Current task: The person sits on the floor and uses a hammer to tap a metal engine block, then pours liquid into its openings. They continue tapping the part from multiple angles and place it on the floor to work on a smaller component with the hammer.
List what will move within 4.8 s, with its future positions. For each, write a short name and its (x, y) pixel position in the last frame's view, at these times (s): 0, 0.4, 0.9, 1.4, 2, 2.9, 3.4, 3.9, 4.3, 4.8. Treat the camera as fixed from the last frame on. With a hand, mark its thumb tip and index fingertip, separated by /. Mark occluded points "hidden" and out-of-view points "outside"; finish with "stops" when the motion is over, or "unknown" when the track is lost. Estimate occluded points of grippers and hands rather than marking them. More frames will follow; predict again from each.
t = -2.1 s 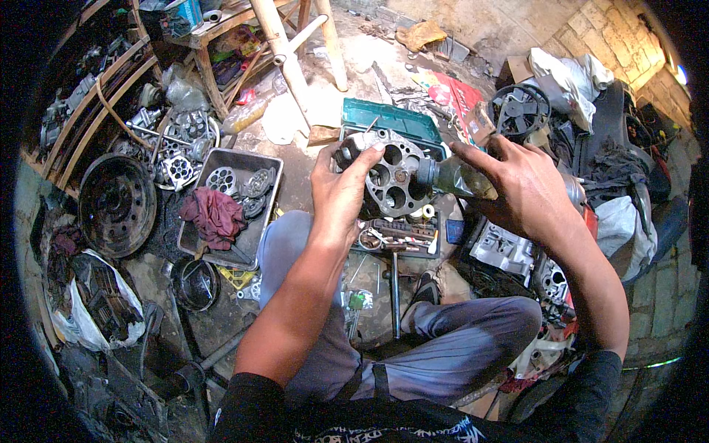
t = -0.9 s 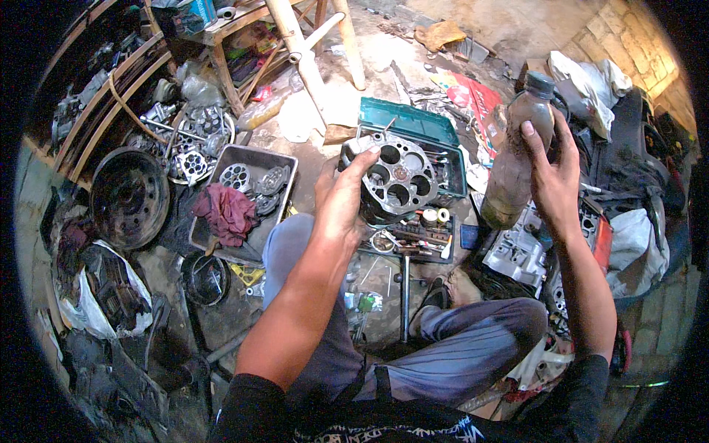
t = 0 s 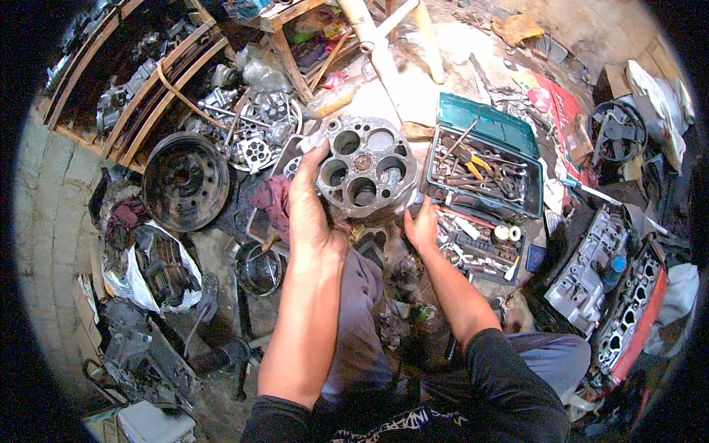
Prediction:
cylindrical metal engine block: (363, 168) (384, 180) (467, 213) (554, 244) (544, 241) (506, 233) (513, 233) (484, 228) (495, 216) (511, 225)
plastic bottle with blue cap: (414, 210) (419, 216) (426, 226) (437, 241) stops
metal-handled hammer: (463, 305) (463, 305) (463, 305) (463, 305) (463, 305) (463, 305) (463, 305) (456, 298) (496, 298) (518, 295)
left hand: (321, 142)/(339, 136) (333, 144)/(368, 140) (441, 171)/(470, 171) (547, 198)/(561, 205) (537, 186)/(528, 205) (478, 188)/(507, 183) (490, 206)/(499, 196) (493, 221)/(449, 172) (502, 215)/(467, 159) (518, 238)/(535, 176)
right hand: (406, 209)/(426, 194) (422, 245)/(451, 231) (506, 242)/(517, 199) (524, 291)/(578, 231) (528, 280)/(579, 240) (612, 267)/(635, 253) (493, 274)/(504, 274) (444, 313)/(454, 313) (487, 301)/(471, 307) (492, 332)/(474, 331)

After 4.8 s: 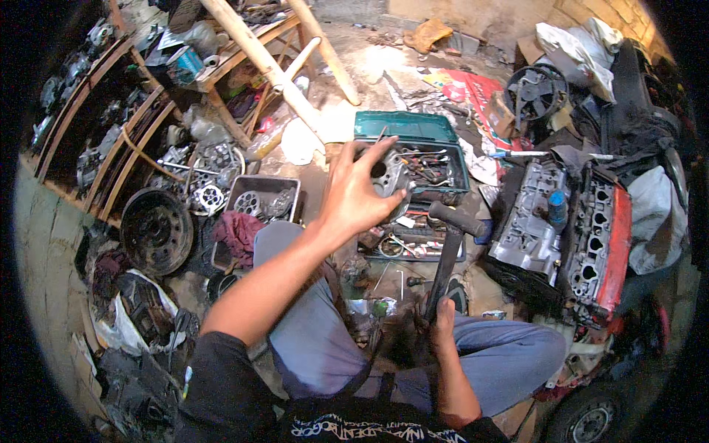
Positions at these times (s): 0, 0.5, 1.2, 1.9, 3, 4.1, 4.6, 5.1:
cylindrical metal engine block: (383, 183) (379, 187) (376, 185) (376, 181) (378, 181) (384, 179) (364, 183) (382, 198)
metal-handled hammer: (448, 255) (443, 245) (406, 259) (406, 259) (432, 255) (423, 263) (433, 249) (450, 248)
left hand: (396, 192)/(388, 139) (393, 184)/(387, 148) (394, 182)/(395, 156) (392, 179)/(393, 153) (392, 177)/(391, 152) (393, 175)/(390, 148) (369, 163)/(358, 141) (384, 178)/(374, 154)
right hand: (438, 298)/(424, 304) (418, 288)/(428, 274) (404, 287)/(406, 282) (401, 289)/(407, 281) (404, 287)/(410, 273) (398, 286)/(402, 276) (422, 267)/(417, 271) (424, 255)/(419, 270)

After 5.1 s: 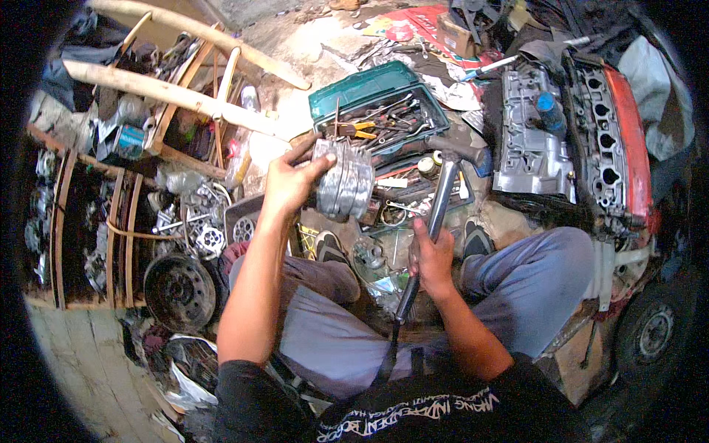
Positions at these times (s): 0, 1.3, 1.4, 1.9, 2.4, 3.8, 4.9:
cylindrical metal engine block: (342, 181) (386, 194) (387, 194) (391, 196) (384, 206) (382, 212) (373, 199)
metal-handled hammer: (439, 205) (449, 202) (451, 202) (457, 205) (450, 206) (460, 201) (419, 209)
left hand: (333, 161)/(317, 139) (378, 193)/(369, 147) (377, 194)/(370, 148) (380, 202)/(375, 153) (378, 178)/(370, 156) (372, 184)/(359, 183) (392, 236)/(393, 164)
right hand: (416, 220)/(417, 237) (422, 218)/(425, 223) (421, 219)/(424, 224) (418, 227)/(424, 231) (421, 222)/(429, 234) (435, 211)/(438, 226) (414, 209)/(398, 213)

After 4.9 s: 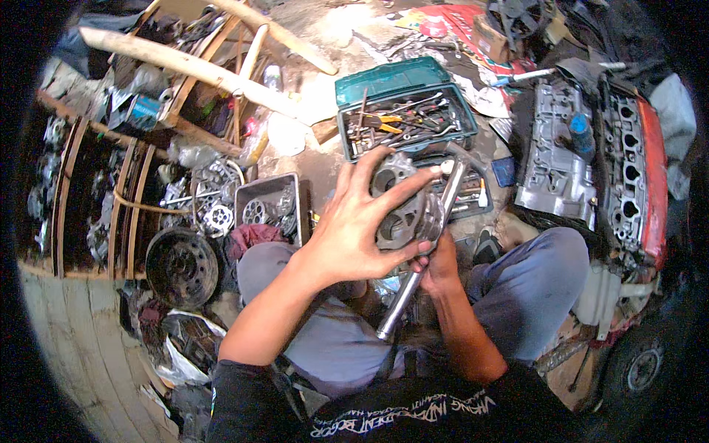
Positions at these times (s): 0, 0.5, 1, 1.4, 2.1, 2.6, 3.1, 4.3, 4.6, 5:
cylindrical metal engine block: (401, 205) (316, 246) (302, 258) (303, 249) (281, 248) (279, 251) (287, 252) (277, 256) stops
metal-handled hammer: (441, 216) (395, 196) (379, 200) (400, 204) (408, 261) (396, 258) (423, 259) (399, 260) (462, 323) (462, 294)
left hand: (415, 246)/(428, 171) (322, 255)/(277, 205) (316, 278)/(253, 217) (323, 262)/(270, 214) (307, 254)/(267, 217) (304, 259)/(265, 225) (312, 263)/(275, 228) (304, 267)/(271, 234) (304, 267)/(266, 233) (303, 266)/(264, 235)
right hand: (435, 216)/(419, 218) (373, 215)/(374, 220) (359, 220)/(365, 230) (395, 227)/(389, 230) (410, 298)/(417, 283) (402, 296)/(410, 284) (407, 298)/(413, 287) (402, 290)/(407, 285) (403, 297)/(406, 294) (417, 305)/(417, 300)

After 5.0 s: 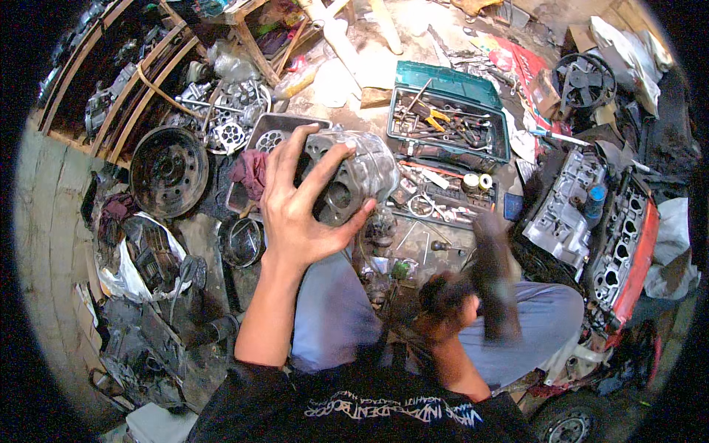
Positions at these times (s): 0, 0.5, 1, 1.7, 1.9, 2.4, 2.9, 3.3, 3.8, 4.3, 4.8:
cylindrical metal engine block: (351, 175) (355, 173) (352, 176) (341, 168) (340, 170) (340, 172) (337, 174) (339, 175) (353, 194) (350, 197) (344, 202)
metal-handled hammer: (479, 286) (478, 287) (487, 303) (464, 235) (454, 241) (453, 251) stops
left hand: (363, 200)/(351, 149) (363, 199)/(352, 147) (360, 201)/(346, 148) (333, 186)/(301, 132) (329, 187)/(298, 132) (324, 185)/(301, 127) (314, 193)/(299, 129) (319, 196)/(303, 130) (340, 234)/(322, 175) (338, 238)/(317, 183) (329, 247)/(307, 203)
right hand: (437, 283)/(432, 280) (406, 277)/(420, 264) (425, 292)/(426, 287) (455, 262)/(441, 253) (444, 264)/(437, 267) (435, 276)/(435, 257) (450, 273)/(439, 257) (447, 274)/(438, 262) (447, 266)/(444, 258) (446, 268)/(436, 264) (464, 267)/(445, 265)

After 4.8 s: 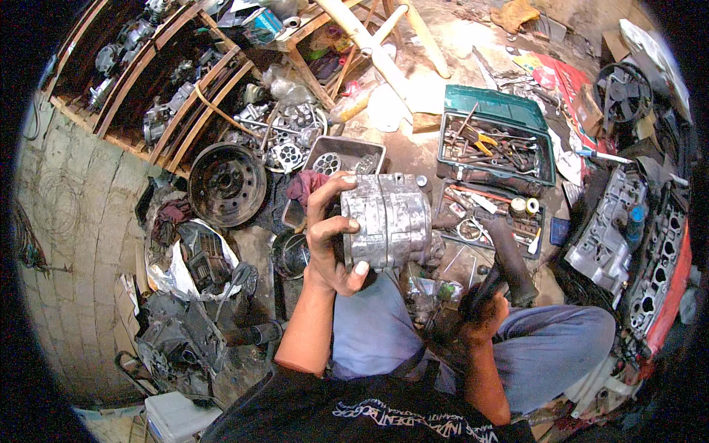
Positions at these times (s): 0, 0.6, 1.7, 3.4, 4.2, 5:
cylindrical metal engine block: (385, 221) (381, 222) (467, 175) (470, 201) (487, 226) (478, 237)
metal-handled hammer: (497, 275) (496, 275) (546, 241) (528, 220) (553, 225) (547, 225)
left hand: (370, 261)/(353, 221) (365, 263)/(347, 225) (444, 144)/(460, 144) (449, 169)/(462, 176) (481, 192)/(453, 187) (467, 194)/(446, 218)
right hand: (502, 290)/(483, 287) (496, 288)/(476, 287) (528, 235)/(523, 236) (497, 225)/(508, 213) (525, 223)/(523, 230) (522, 224)/(519, 235)

